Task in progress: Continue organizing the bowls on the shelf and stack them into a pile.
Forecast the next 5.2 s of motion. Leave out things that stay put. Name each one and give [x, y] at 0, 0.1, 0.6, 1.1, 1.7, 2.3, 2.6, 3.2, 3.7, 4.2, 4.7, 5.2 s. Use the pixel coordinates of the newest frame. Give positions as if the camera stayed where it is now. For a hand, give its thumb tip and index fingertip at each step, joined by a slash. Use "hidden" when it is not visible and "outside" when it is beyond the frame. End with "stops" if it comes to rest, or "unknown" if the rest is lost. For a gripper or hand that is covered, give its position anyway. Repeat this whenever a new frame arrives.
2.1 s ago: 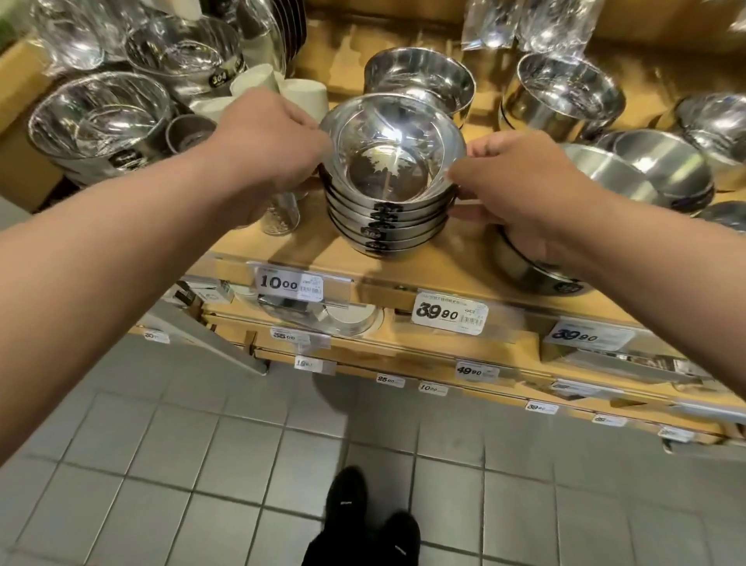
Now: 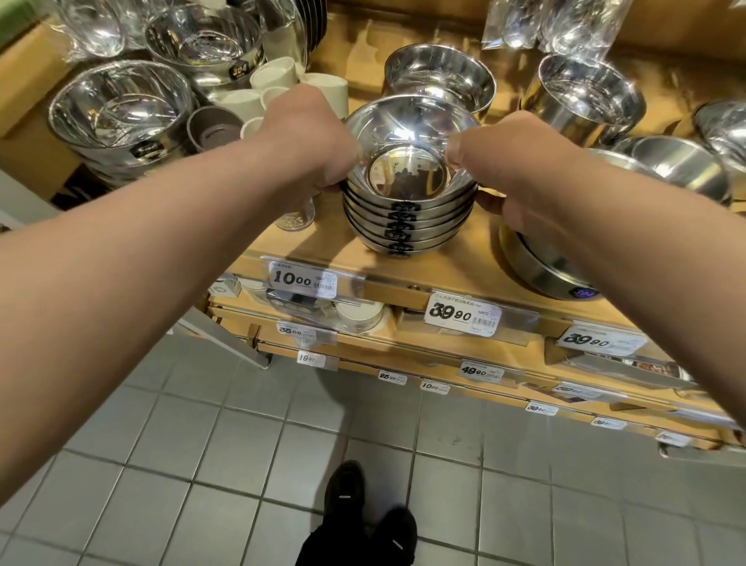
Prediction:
deep straight-sided steel bowl: [439, 78] [439, 78] [439, 78] [439, 78] [439, 78] [439, 78] [439, 78] [439, 78] [445, 92] [560, 35] outside outside
left hand: [340, 164]/[330, 150] [341, 157]/[335, 152] [346, 161]/[352, 158] [350, 178]/[351, 171] [356, 174]/[367, 167] [358, 173]/[356, 166] [357, 152]/[353, 165] [336, 81]/[350, 77] [340, 69]/[352, 62] [424, 37]/[435, 29] [642, 102]/[624, 92] outside
right hand: [458, 158]/[459, 150] [457, 159]/[456, 151] [448, 161]/[456, 151] [449, 156]/[452, 154] [449, 158]/[454, 157] [448, 169]/[452, 174] [459, 153]/[466, 173] [525, 79]/[538, 88] [486, 106]/[486, 118] [617, 63]/[629, 54] outside outside

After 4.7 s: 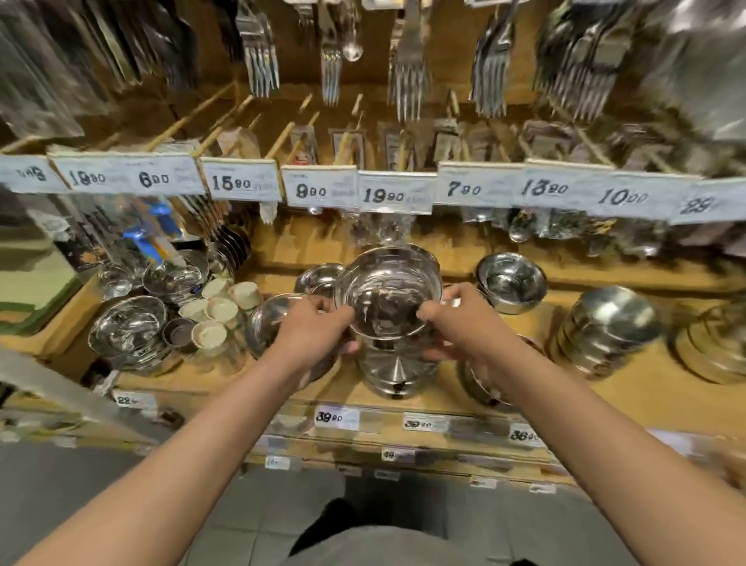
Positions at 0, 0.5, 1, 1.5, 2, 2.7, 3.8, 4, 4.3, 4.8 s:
deep straight-sided steel bowl: [388, 295] [477, 334] [523, 347] [511, 356] [502, 349] [490, 358] [503, 357] stops
deep straight-sided steel bowl: [490, 383] [490, 383] [490, 383] [490, 383] [527, 397] [521, 395] [501, 405] stops
left hand: [352, 322]/[346, 318] [442, 338]/[439, 335] [491, 356]/[494, 360] [483, 372]/[480, 374] [469, 361]/[472, 364] [470, 372]/[458, 373] [466, 366]/[461, 369] [467, 360]/[467, 364] [467, 363]/[473, 371] [465, 369]/[465, 376]
right hand: [417, 310]/[432, 301] [516, 356]/[513, 342] [560, 354]/[552, 348] [548, 356]/[539, 353] [543, 371]/[535, 361] [533, 390]/[529, 383] [539, 371]/[546, 381] [534, 370]/[539, 381] [540, 374]/[537, 379] [541, 373]/[542, 385]

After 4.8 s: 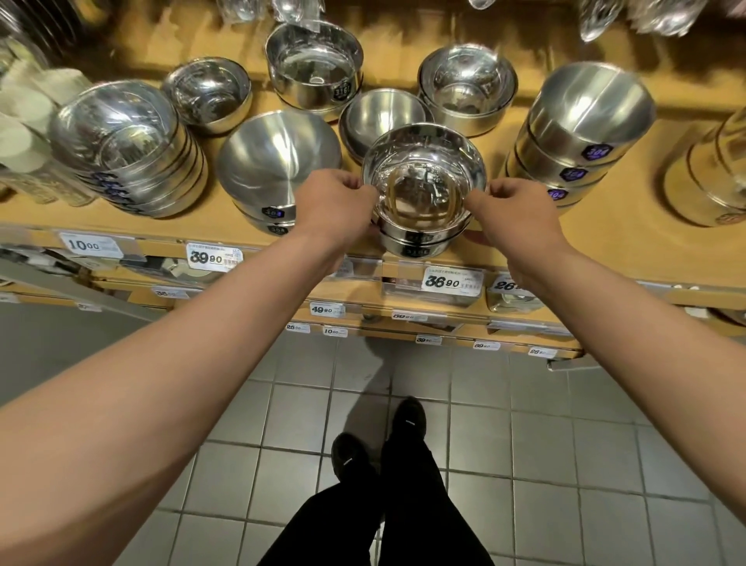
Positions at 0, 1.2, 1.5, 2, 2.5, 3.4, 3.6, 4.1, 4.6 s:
deep straight-sided steel bowl: [314, 63] [314, 63] [314, 63] [314, 63] [314, 63] [317, 64] [320, 61] [375, 44] [520, 3]
stack of wide brushed steel bowls: [277, 165] [285, 168] [283, 164] [277, 167] [275, 182] stops
left hand: [367, 194]/[369, 207] [233, 177]/[225, 180] [235, 184]/[232, 172] [220, 173]/[217, 167] [194, 94]/[195, 76] [178, 123]/[183, 116] [183, 107]/[188, 98] [213, 54]/[223, 51] [333, 51]/[333, 41]
right hand: [465, 198]/[465, 215] [306, 177]/[324, 187] [302, 180]/[318, 167] [297, 181]/[317, 178] [350, 67]/[351, 88] [348, 67]/[357, 61] [353, 60]/[360, 57] [413, 39]/[418, 47] [577, 30]/[581, 34]

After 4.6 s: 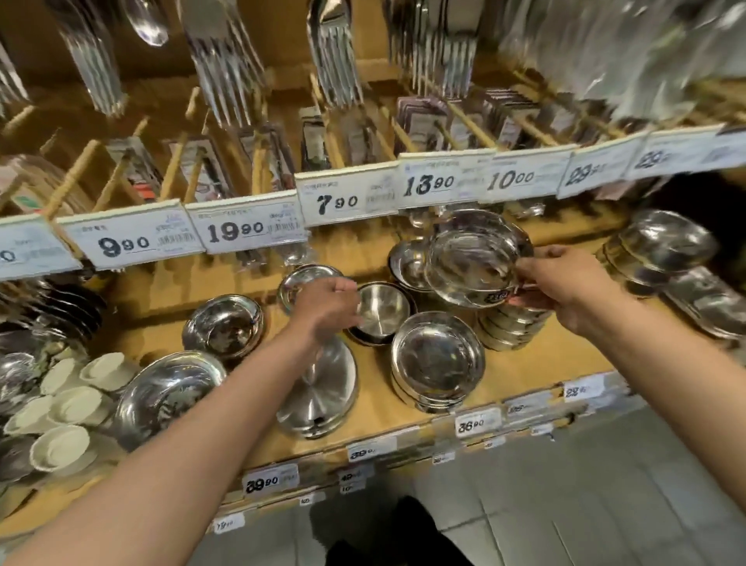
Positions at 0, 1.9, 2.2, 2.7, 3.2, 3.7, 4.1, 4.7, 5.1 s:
deep straight-sided steel bowl: [476, 261] [532, 274] [495, 298] [454, 334] [441, 345] [437, 343] [435, 338] [433, 337] [438, 344]
flared shiny steel bowl: [410, 264] [414, 250] [352, 266] [340, 327] [361, 389] [361, 423] [362, 433] [363, 432] [356, 439]
left hand: [354, 298]/[358, 297] [380, 249]/[379, 248] [328, 251]/[321, 259] [300, 306]/[304, 310] [316, 372]/[338, 380] [309, 415]/[326, 418] [312, 426]/[327, 431] [313, 431]/[324, 427] [304, 439]/[316, 438]
right hand: [510, 265]/[511, 263] [559, 302]/[571, 284] [526, 324]/[537, 311] [488, 357]/[488, 345] [475, 354]/[478, 349] [470, 345]/[474, 350] [471, 345]/[474, 344] [477, 348]/[477, 346] [487, 332]/[498, 345]

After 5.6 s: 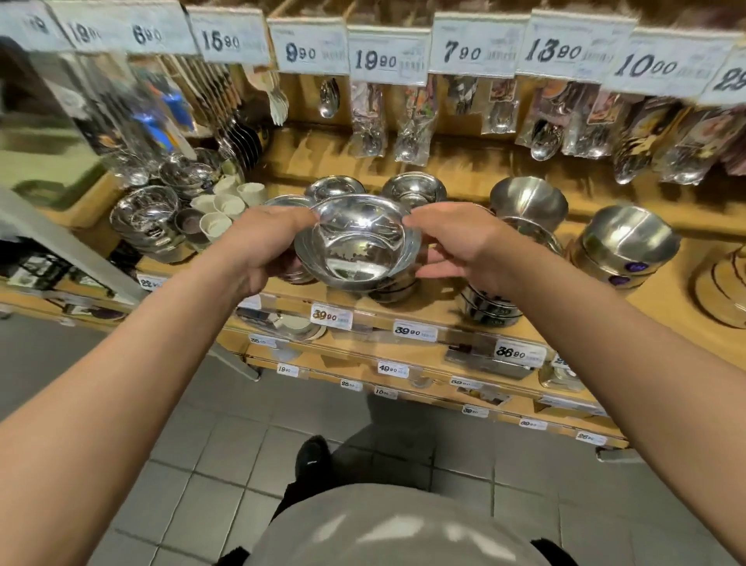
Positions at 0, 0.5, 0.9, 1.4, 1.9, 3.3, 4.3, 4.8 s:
flared shiny steel bowl: [357, 240] [301, 193] [304, 218] [305, 229] [305, 228] [295, 236] stops
flared shiny steel bowl: [335, 188] [335, 188] [335, 188] [335, 188] [335, 188] [361, 184] [516, 184] [528, 179]
left hand: [318, 218]/[322, 224] [242, 183]/[245, 184] [251, 208]/[250, 209] [252, 215]/[260, 212] [249, 216]/[259, 212] [289, 159]/[295, 155] [392, 200]/[385, 200] [381, 203]/[384, 201]
right hand: [399, 227]/[401, 225] [320, 197]/[319, 191] [315, 214]/[311, 209] [321, 227]/[322, 220] [323, 224]/[322, 220] [384, 197]/[384, 197] [523, 218]/[537, 195] [533, 210]/[551, 196]

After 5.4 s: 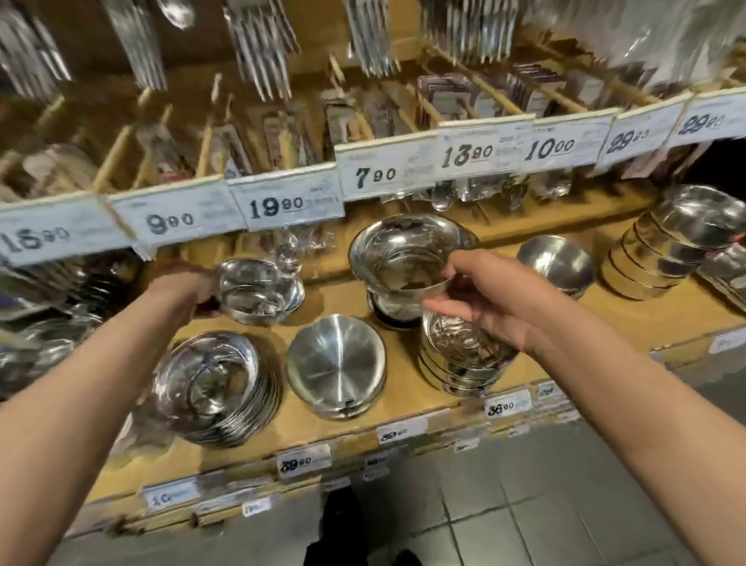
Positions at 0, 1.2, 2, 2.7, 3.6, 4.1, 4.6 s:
flared shiny steel bowl: [413, 257] [290, 326] [273, 347] [266, 364] [182, 359] [196, 367] [192, 372]
flared shiny steel bowl: [255, 291] [173, 364] [217, 365] [226, 363] [190, 416] hidden hidden
left hand: [217, 290]/[221, 295] [126, 334]/[130, 342] [181, 329]/[188, 339] [183, 331]/[188, 331] [143, 365]/[145, 351] [143, 366]/[155, 349] [134, 367]/[139, 364]
right hand: [437, 278]/[435, 271] [331, 332]/[321, 323] [310, 366]/[299, 361] [304, 384]/[294, 378] [228, 361]/[235, 337] [242, 368]/[251, 350] [250, 365]/[263, 345]

